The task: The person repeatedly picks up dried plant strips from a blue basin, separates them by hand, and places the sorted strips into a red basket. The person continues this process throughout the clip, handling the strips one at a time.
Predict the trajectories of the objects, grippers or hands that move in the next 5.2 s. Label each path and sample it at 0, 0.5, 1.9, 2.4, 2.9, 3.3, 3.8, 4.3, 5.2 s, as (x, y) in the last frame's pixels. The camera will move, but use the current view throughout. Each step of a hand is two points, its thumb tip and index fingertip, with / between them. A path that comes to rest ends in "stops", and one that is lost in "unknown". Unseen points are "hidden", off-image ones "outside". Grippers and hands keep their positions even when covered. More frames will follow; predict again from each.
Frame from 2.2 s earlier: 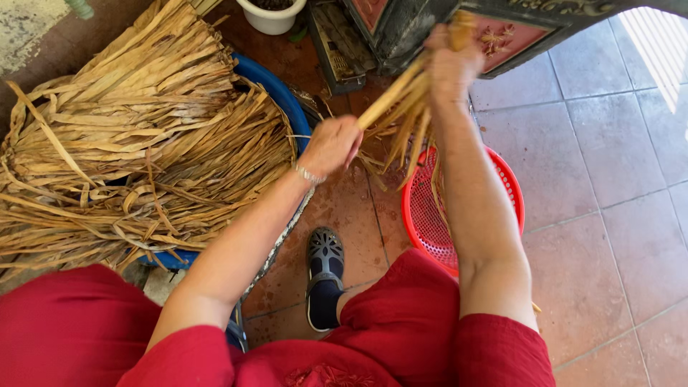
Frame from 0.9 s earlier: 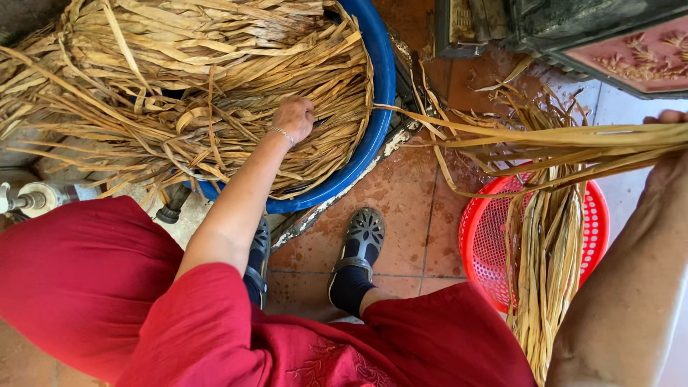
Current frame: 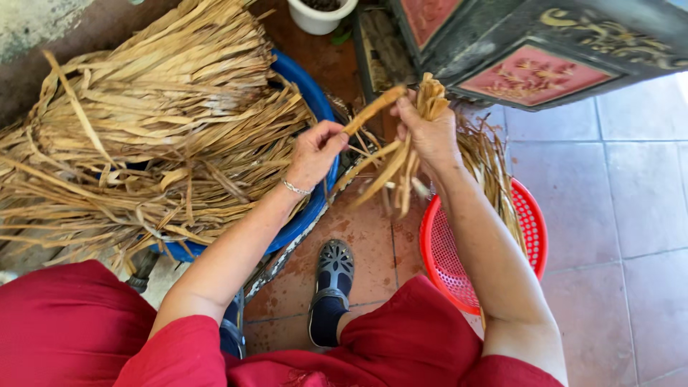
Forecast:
bundle of dried plant strips: (411, 145) (430, 152) (481, 157) (512, 152) (514, 159) (494, 147) (446, 163) (409, 148) (432, 147)
dried plant strip: (368, 112) (412, 121) (446, 160) (450, 156) (449, 163) hidden hidden hidden hidden
dried plant strip: hidden hidden hidden hidden hidden hidden (301, 145) (387, 117) (423, 135)
left hand: (344, 137)/(347, 137) (423, 111)/(420, 123) (373, 189)/(370, 203) (333, 193)/(335, 203) (288, 203)/(282, 214) (279, 168)/(279, 160) (289, 153)/(288, 151) (374, 135)/(378, 132) (406, 148)/(404, 168)
right hand: (403, 101)/(403, 98) (437, 100)/(426, 97) (542, 105)/(538, 106) (583, 108)/(574, 112) (591, 107)/(580, 112) (559, 93)/(537, 97) (451, 107)/(465, 101) (405, 99)/(409, 91) (455, 96)/(452, 98)

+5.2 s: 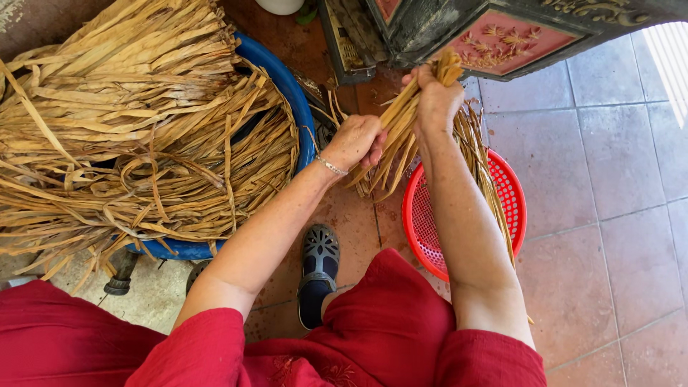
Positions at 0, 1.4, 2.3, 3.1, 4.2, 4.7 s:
bundle of dried plant strips: (406, 120) (461, 104) (371, 120) (388, 137) (451, 121) (444, 106)
dried plant strip: hidden hidden (340, 99) (379, 101) (394, 124) hidden
left hand: (379, 122)/(379, 143) (238, 170)/(241, 170) (318, 142)/(327, 134) (360, 124)/(358, 137) (286, 196)/(286, 200) (244, 150)/(232, 131)
right hand: (424, 64)/(422, 67) (523, 44)/(508, 52) (362, 72)/(361, 69) (398, 71)/(396, 76) (514, 55)/(509, 54) (483, 40)/(476, 47)

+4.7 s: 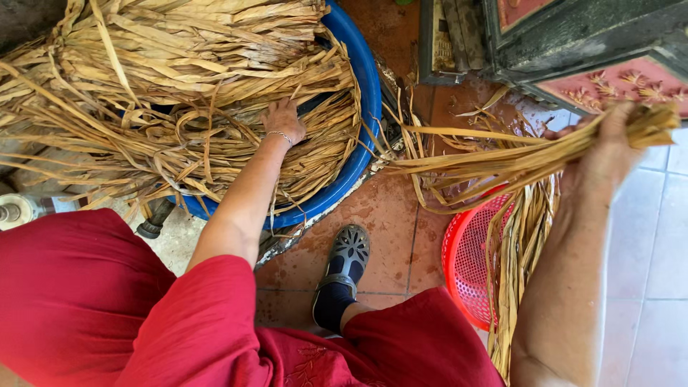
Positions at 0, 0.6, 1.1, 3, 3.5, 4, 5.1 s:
bundle of dried plant strips: (543, 156) (471, 175) (483, 181) (426, 55) (271, 143) (281, 173) (417, 135)
dried plant strip: hidden (452, 109) (483, 130) hidden hidden hidden hidden
left hand: (301, 124)/(294, 100) (438, 127)/(449, 108) (459, 143)/(453, 162) (330, 106)/(328, 94) (254, 161)/(263, 134) (269, 181)/(271, 171) (388, 164)/(376, 68)
right hand: (628, 103)/(612, 106) (473, 102)/(470, 102) (513, 103)/(512, 105) unknown

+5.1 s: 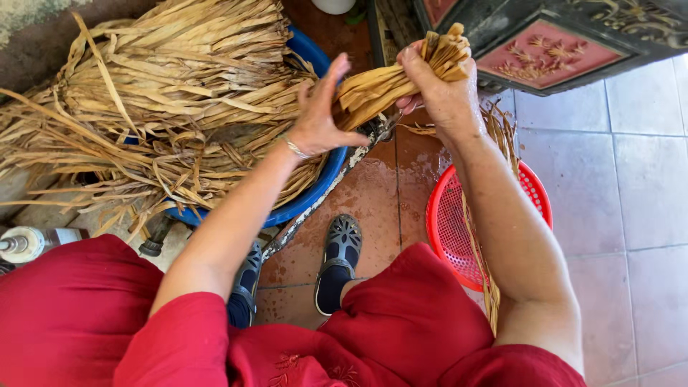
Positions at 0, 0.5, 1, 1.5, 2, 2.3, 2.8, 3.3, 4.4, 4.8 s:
bundle of dried plant strips: (376, 88) (511, 109) (589, 231) (533, 237) (533, 218) (513, 216) (518, 191) stops
pile of dried plant strips: (501, 145) (501, 145) (501, 145) (501, 145) (516, 213) (501, 214) (513, 201) stops
dried plant strip: hidden hidden hidden hidden hidden hidden hidden hidden (413, 108) (399, 138)
left hand: (367, 147)/(342, 62) (347, 132)/(337, 131) (498, 153)/(526, 131) (360, 145)/(371, 126) (291, 153)/(302, 136) (268, 161)/(273, 145) (260, 165)/(258, 157) (297, 172)/(295, 159) (400, 115)/(392, 135) (388, 141)/(376, 156)
right hand: (409, 49)/(407, 52) (634, 104)/(600, 98) (634, 353)/(617, 334) (558, 345)/(562, 348) (500, 242)/(521, 221) (540, 237)/(550, 226) (530, 199)/(540, 191) (389, 175)/(389, 162) (415, 100)/(390, 101) (443, 97)/(433, 106)

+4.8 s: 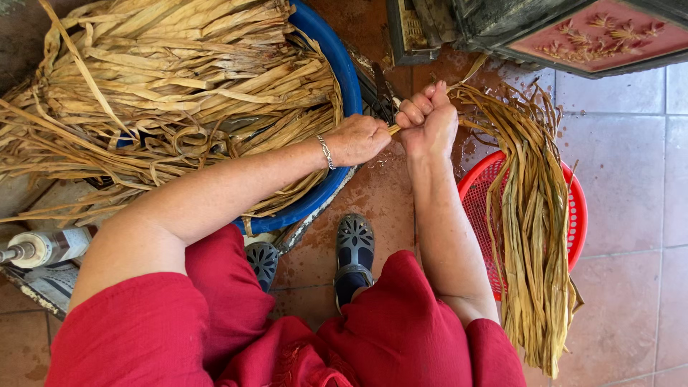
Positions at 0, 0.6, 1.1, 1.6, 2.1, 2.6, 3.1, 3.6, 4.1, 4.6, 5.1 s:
dried plant strip: (394, 129) (412, 140) (401, 151) (377, 173) (365, 177) (358, 186) (358, 162) (351, 171) (410, 151) (435, 149) (495, 121)
dried plant strip: hidden hidden hidden hidden hidden (302, 96) (390, 117) (403, 129) (408, 151) (435, 150) (491, 106)
left hand: (382, 132)/(369, 149) (372, 158)/(357, 165) (290, 170)/(279, 174) (254, 128)/(259, 113) (251, 90)/(258, 92) (290, 115)/(292, 106) (382, 133)/(384, 129) (391, 136)/(379, 150) (356, 162)/(348, 172) (305, 163)/(296, 170) (281, 175)/(290, 171)
right hand: (447, 81)/(434, 92) (490, 106)/(487, 104) (555, 122)/(544, 125) (467, 105)/(454, 106) (449, 103)/(436, 106) (425, 115)/(416, 117) (404, 104)/(391, 96) (432, 110)/(421, 111) (495, 122)/(491, 118) (604, 132)/(595, 137) (592, 113)/(593, 116)

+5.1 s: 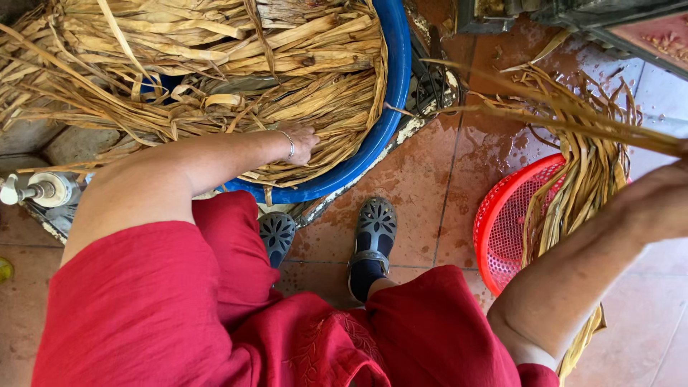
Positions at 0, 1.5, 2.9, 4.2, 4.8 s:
dried plant strip: (559, 124) (443, 154) (412, 145) (510, 107) (476, 145)
dried plant strip: hidden (409, 84) (458, 103) (463, 134) (419, 159)
left hand: (304, 148)/(312, 143) (379, 91)/(385, 86) (447, 106)/(435, 130) (346, 151)/(335, 163) (282, 155)/(284, 150)
right hand: (686, 134)/(686, 137) (504, 113)/(521, 109) (493, 79)/(479, 74) (641, 127)/(634, 112) (599, 102)/(572, 98)

